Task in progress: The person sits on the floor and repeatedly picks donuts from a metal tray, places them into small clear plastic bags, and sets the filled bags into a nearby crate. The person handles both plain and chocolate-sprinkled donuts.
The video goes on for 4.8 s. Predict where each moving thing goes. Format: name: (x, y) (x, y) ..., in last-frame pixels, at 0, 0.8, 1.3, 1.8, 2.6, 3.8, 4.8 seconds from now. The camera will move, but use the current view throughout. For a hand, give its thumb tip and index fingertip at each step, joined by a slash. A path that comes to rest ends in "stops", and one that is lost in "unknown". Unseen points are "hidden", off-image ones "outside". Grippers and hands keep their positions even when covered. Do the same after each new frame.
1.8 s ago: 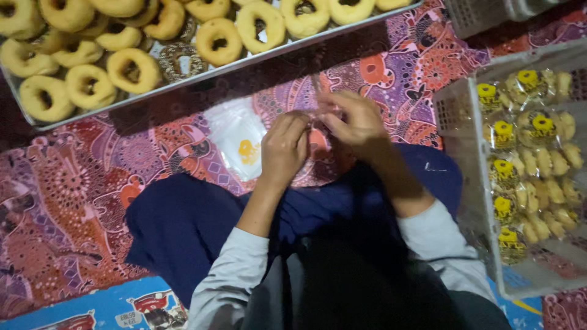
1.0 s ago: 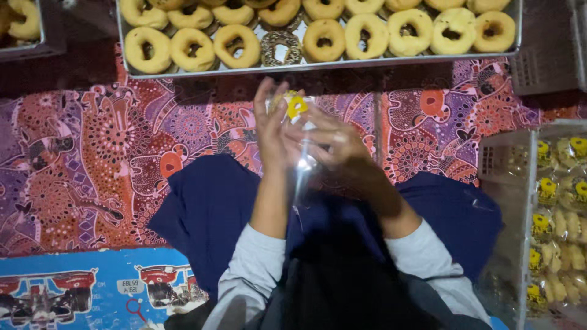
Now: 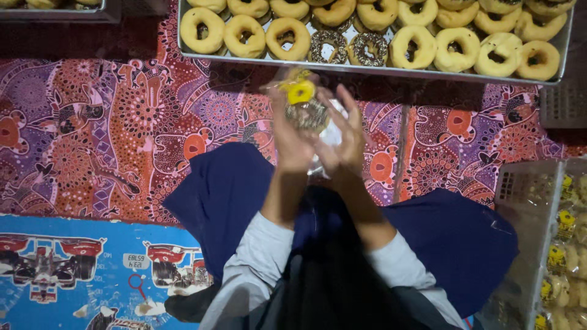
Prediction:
clear plastic bag with yellow logo: (303, 103) (249, 190) (245, 173) (243, 181) (363, 147) (363, 155) (363, 155)
chocolate-sprinkled donut: (306, 112) (249, 196) (245, 174) (243, 182) (363, 148) (363, 155) (363, 155)
clear plastic bag with yellow logo: hidden hidden hidden hidden (327, 134) (311, 113) (321, 105)
chocolate-sprinkled donut: (413, 48) hidden hidden hidden hidden (417, 52) (323, 114)
left hand: (273, 91)/(298, 73) (231, 177)/(239, 170) (231, 177)/(228, 163) (216, 175)/(223, 173) (318, 131)/(316, 122) (287, 89)/(297, 93) (322, 119)/(329, 105)
right hand: (302, 132)/(323, 93) (250, 194)/(246, 184) (263, 180)/(258, 158) (254, 162)/(251, 161) (372, 133)/(376, 129) (394, 62)/(440, 26) (330, 131)/(342, 97)

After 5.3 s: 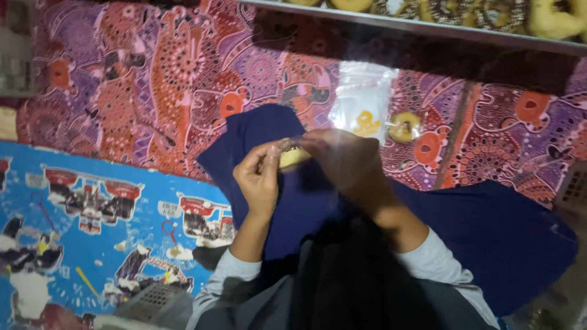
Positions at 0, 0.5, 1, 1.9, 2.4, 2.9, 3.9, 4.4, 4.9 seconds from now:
clear plastic bag with yellow logo: (404, 126) (404, 126) (404, 126) (404, 126) (403, 136) (412, 134) (440, 152) outside hidden
chocolate-sprinkled donut: (404, 126) (404, 126) (404, 126) (404, 126) (403, 136) (412, 134) (440, 152) outside hidden
clear plastic bag with yellow logo: (293, 153) (278, 159) (274, 153) (287, 155) (405, 130) (415, 128) (441, 145) outside hidden
chocolate-sprinkled donut: (293, 157) (278, 175) (276, 164) (287, 155) (405, 130) (414, 130) (439, 146) outside hidden
left hand: (274, 147)/(280, 142) (263, 151)/(268, 140) (258, 151)/(261, 138) (271, 163)/(270, 169) (409, 128)/(398, 124) (419, 131)/(412, 109) (444, 136)/(443, 125) (432, 137)/(425, 112) (358, 109)/(357, 104)
right hand: (311, 147)/(308, 132) (295, 121)/(295, 104) (322, 107)/(327, 99) (303, 157)/(309, 158) (417, 122)/(422, 120) (491, 115)/(483, 113) (528, 145)/(534, 139) outside outside

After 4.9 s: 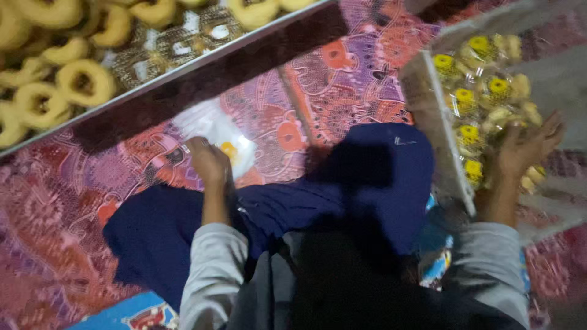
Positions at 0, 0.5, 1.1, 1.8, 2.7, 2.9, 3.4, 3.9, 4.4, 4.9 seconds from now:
clear plastic bag with yellow logo: (218, 139) (213, 141) (194, 151) (158, 139) (133, 138) (137, 124) (109, 171) (132, 255) (119, 255) (141, 247)
chocolate-sprinkled donut: (254, 9) (254, 9) (254, 9) (242, 2) (173, 137) (166, 118) (135, 162) (156, 248) (144, 244) (160, 241)
left hand: (210, 146)/(206, 142) (218, 141)/(218, 139) (187, 149)/(168, 133) (137, 129)/(130, 127) (99, 151)/(124, 108) (180, 155)/(146, 139) (180, 214)/(148, 199) (111, 255)/(123, 242) (95, 264)/(96, 250) (105, 252)/(111, 245)
right hand: (512, 120)/(559, 113) (490, 103)/(517, 96) (203, 149)/(194, 134) (204, 45)/(223, 23) (174, 171)/(167, 129) (171, 155)/(160, 116) (140, 196)/(131, 155) (129, 264)/(123, 262) (133, 202)/(131, 192) (136, 221)/(134, 221)

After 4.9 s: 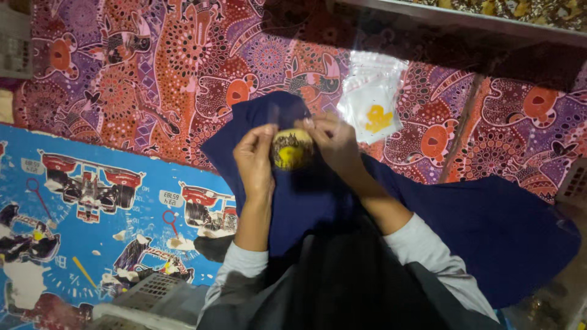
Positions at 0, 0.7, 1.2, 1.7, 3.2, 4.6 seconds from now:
clear plastic bag with yellow logo: (292, 145) (410, 109) hidden hidden hidden (417, 133)
chocolate-sprinkled donut: (292, 149) (412, 108) hidden hidden hidden (417, 133)
clear plastic bag with yellow logo: hidden (373, 97) (384, 100) (444, 58) (391, 72) (297, 142)
chocolate-sprinkled donut: outside outside outside hidden (411, 88) (299, 152)
left hand: (265, 127)/(270, 124) (368, 99)/(362, 83) (393, 83)/(380, 56) (431, 107)/(438, 98) (373, 52)/(390, 32) (281, 137)/(282, 125)
right hand: (310, 121)/(303, 119) (432, 100)/(430, 98) (406, 76)/(401, 67) (451, 99)/(455, 70) (404, 121)/(430, 86) (332, 120)/(330, 124)

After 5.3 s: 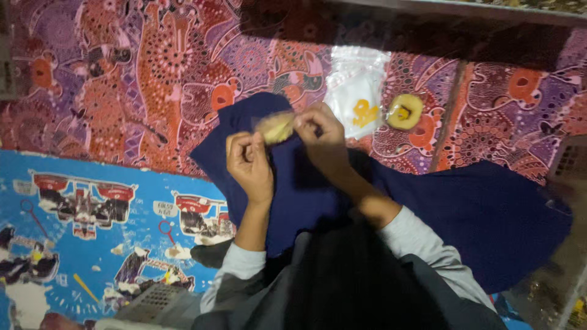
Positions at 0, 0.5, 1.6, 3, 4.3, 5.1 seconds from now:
clear plastic bag with yellow logo: (405, 112) (410, 103) outside hidden hidden hidden
chocolate-sprinkled donut: (405, 112) (410, 103) outside hidden hidden hidden
clear plastic bag with yellow logo: (276, 127) (407, 97) outside hidden hidden hidden
chocolate-sprinkled donut: (276, 127) (407, 97) outside hidden hidden hidden
clear plastic bag with yellow logo: hidden hidden (404, 87) (423, 108) (432, 82) (392, 57)
chocolate-sprinkled donut: outside outside outside outside outside (483, 102)
left hand: (257, 135)/(258, 144) (384, 97)/(370, 89) (417, 90)/(405, 69) (425, 91)/(429, 86) (419, 59)/(415, 43) (363, 35)/(391, 22)
right hand: (303, 124)/(304, 126) (415, 95)/(415, 91) outside outside (463, 98)/(459, 89) (503, 121)/(504, 78)

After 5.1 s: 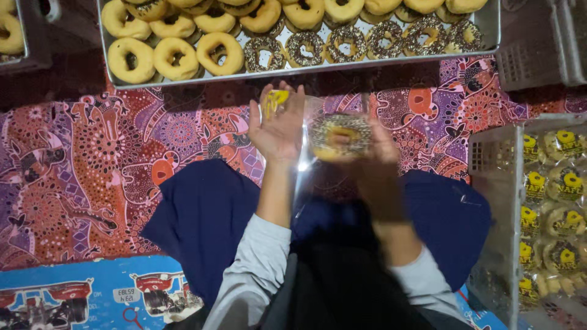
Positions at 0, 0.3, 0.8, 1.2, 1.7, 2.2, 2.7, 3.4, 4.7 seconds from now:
clear plastic bag with yellow logo: (280, 112) (280, 114) (247, 134) (215, 215) (192, 233) (191, 219) (202, 206) (241, 188) (308, 158)
chocolate-sprinkled donut: (340, 137) (286, 125) (246, 136) (212, 219) (208, 225) (205, 230) (203, 210) (240, 187) (308, 158)
clear plastic bag with yellow logo: hidden hidden hidden hidden hidden (279, 152) (279, 152) (279, 152) (238, 132)
left hand: (250, 101)/(268, 87) (261, 112)/(278, 89) (290, 184)/(281, 168) (209, 213)/(209, 209) (201, 217)/(202, 209) (183, 225)/(173, 214) (181, 216)/(187, 208) (229, 205)/(229, 207) (245, 146)/(227, 140)
right hand: (354, 149)/(352, 114) (292, 152)/(302, 110) (258, 173)/(263, 122) (224, 210)/(223, 199) (191, 219)/(177, 206) (221, 215)/(215, 206) (221, 187)/(221, 193) (263, 183)/(265, 175) (256, 149)/(253, 126)

